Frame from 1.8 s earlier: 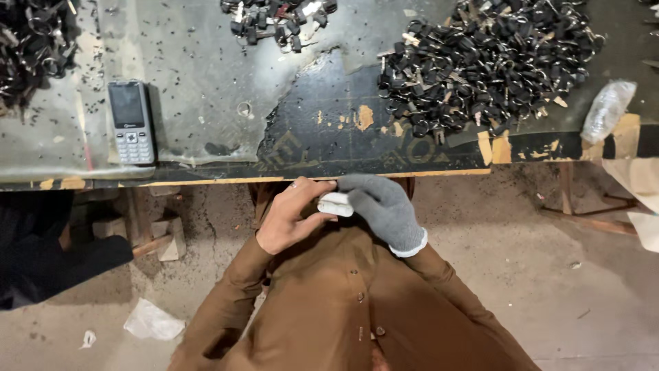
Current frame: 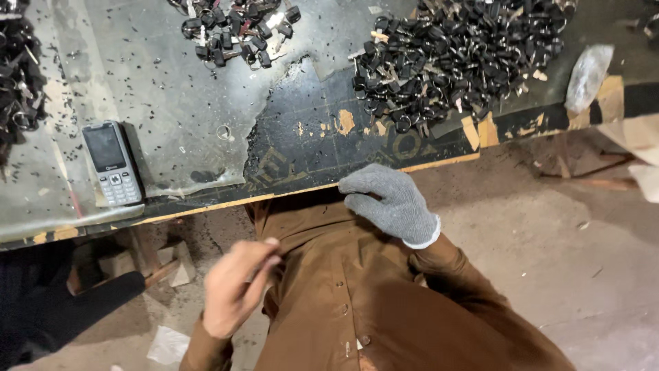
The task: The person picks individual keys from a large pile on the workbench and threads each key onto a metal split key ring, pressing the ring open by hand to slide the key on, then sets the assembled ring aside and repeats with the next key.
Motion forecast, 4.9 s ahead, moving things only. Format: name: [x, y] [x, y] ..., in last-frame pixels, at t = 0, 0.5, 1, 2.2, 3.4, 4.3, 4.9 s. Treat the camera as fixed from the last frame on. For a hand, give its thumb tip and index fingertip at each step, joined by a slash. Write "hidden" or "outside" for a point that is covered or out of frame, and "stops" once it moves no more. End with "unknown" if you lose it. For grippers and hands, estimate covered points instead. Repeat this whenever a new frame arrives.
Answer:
plastic-wrapped hand tool: [588, 78] [588, 78] [588, 78] [352, 144] [337, 138] [355, 141] [353, 187]
black-headed keys with split ring: hidden hidden hidden hidden [321, 121] [323, 123] [341, 198]
right hand: [348, 200]/[345, 185] [380, 204]/[380, 190] [498, 149]/[503, 132] [338, 161]/[350, 129] [336, 143]/[337, 120] [354, 142]/[359, 119] [341, 203]/[337, 171]

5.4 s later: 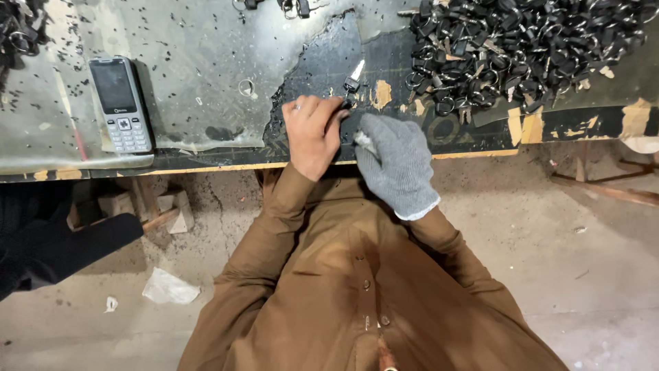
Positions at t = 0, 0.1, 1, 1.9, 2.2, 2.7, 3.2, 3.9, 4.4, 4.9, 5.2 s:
plastic-wrapped hand tool: [366, 142] [369, 128] hidden [360, 114] hidden hidden hidden [391, 133] [412, 138] [384, 126] [365, 118]
black-headed keys with split ring: [351, 89] [350, 88] [355, 78] [350, 88] [352, 80] [344, 88] [326, 94] hidden hidden hidden hidden
left hand: [343, 112]/[341, 105] [336, 117]/[340, 108] [348, 98]/[347, 88] [339, 108]/[339, 102] [335, 112]/[337, 103] [332, 115]/[321, 83] [320, 118]/[313, 93] [306, 79]/[296, 48] [349, 66]/[362, 34] [346, 109]/[355, 90] [338, 115]/[342, 106]
right hand: [361, 140]/[366, 112] [360, 133]/[364, 110] [373, 130]/[378, 119] [351, 119]/[356, 104] [341, 112]/[343, 102] [347, 127]/[344, 106] [335, 139]/[333, 119] [395, 128]/[396, 100] [384, 153]/[413, 111] [379, 122]/[390, 103] [358, 125]/[363, 99]

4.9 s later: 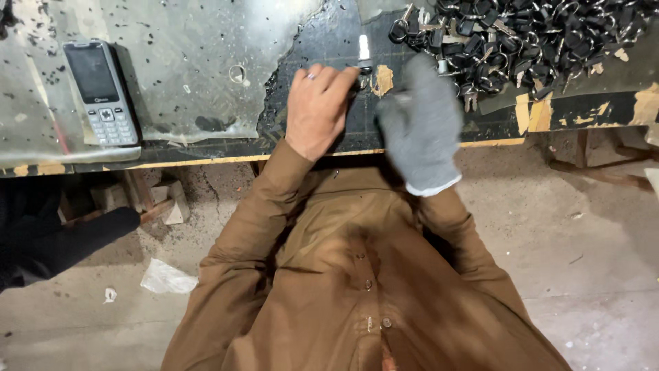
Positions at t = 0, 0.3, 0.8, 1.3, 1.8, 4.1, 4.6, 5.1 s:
plastic-wrapped hand tool: [388, 111] [368, 103] [367, 97] [383, 115] [409, 111] [370, 98] [400, 103] [393, 133]
black-headed keys with split ring: [364, 67] [359, 69] [355, 61] [333, 82] hidden [337, 87] [337, 87] [341, 96]
left hand: [346, 93]/[356, 72] [338, 99]/[342, 89] [337, 92]/[340, 81] [331, 111]/[346, 94] [350, 135]/[363, 116] outside [359, 241]/[380, 245] [330, 111]/[333, 86]
right hand: [382, 106]/[395, 85] [361, 110]/[366, 82] [359, 104]/[362, 74] [367, 121]/[376, 85] [382, 107]/[409, 65] [365, 105]/[373, 72] [398, 104]/[417, 73] [363, 137]/[405, 102]

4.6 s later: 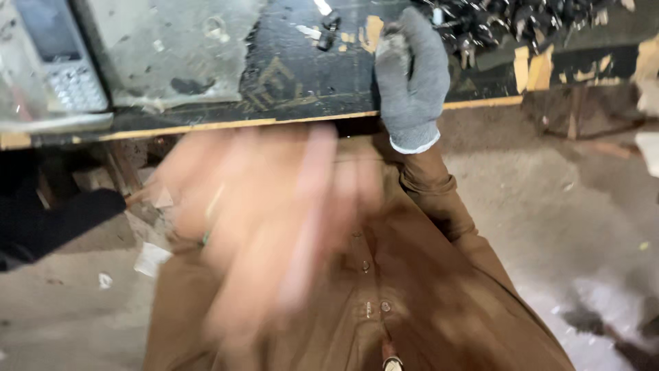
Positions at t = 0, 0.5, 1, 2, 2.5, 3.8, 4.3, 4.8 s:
plastic-wrapped hand tool: [391, 52] [385, 88] [370, 139] [362, 54] hidden [420, 71] [398, 73] [357, 48]
black-headed keys with split ring: [326, 29] [329, 49] [358, 132] [334, 33] [339, 17] hidden hidden hidden
left hand: [348, 175]/[370, 158] [317, 67]/[320, 35] [350, 143]/[363, 138] [325, 54]/[328, 37] [322, 57]/[330, 44] outside [356, 81]/[368, 52] [327, 56]/[329, 42]
right hand: [389, 53]/[410, 15] [353, 94]/[397, 51] [351, 142]/[365, 99] [352, 61]/[353, 35] [341, 61]/[343, 48] [391, 90]/[431, 28] [373, 61]/[382, 42] [354, 59]/[358, 26]

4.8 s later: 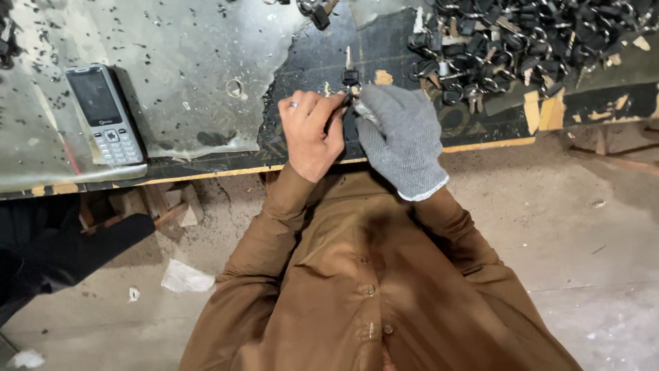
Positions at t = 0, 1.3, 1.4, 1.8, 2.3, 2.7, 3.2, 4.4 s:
plastic-wrapped hand tool: [366, 111] [401, 134] [413, 117] [418, 83] [358, 108] [356, 104] hidden hidden
black-headed keys with split ring: [350, 80] [366, 145] [372, 129] [364, 76] [345, 81] [339, 75] [337, 67] [336, 81]
left hand: [338, 111]/[340, 101] [364, 170]/[358, 157] [365, 160]/[360, 144] [347, 97]/[360, 76] [329, 108]/[335, 92] [327, 105]/[329, 87] [323, 97]/[330, 78] [326, 123]/[314, 90]
right hand: [363, 120]/[365, 94] [374, 144]/[390, 97] [381, 130]/[399, 79] [395, 81]/[413, 53] [356, 117]/[359, 83] [346, 108]/[346, 92] [339, 104]/[339, 90] [332, 121]/[326, 97]

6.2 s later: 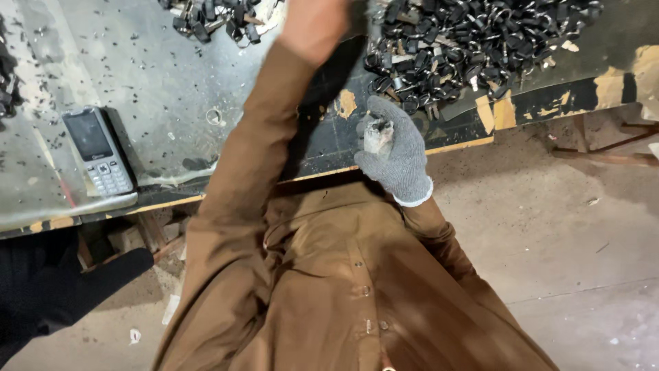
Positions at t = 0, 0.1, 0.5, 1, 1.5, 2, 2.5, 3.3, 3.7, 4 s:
plastic-wrapped hand tool: [377, 137] [374, 136] [353, 153] [340, 135] [329, 125] [322, 122] hidden hidden hidden hidden
black-headed keys with split ring: hidden hidden [332, 159] [323, 103] [320, 99] [320, 94] [316, 87] [304, 102] [295, 112] [295, 108]
right hand: [356, 153]/[376, 103] [354, 156]/[372, 105] [340, 152]/[339, 126] [334, 141]/[333, 124] [323, 131]/[323, 112] [312, 127]/[313, 109] [317, 121]/[312, 111] [306, 137]/[298, 117] [306, 152]/[299, 131] [303, 146]/[296, 127]

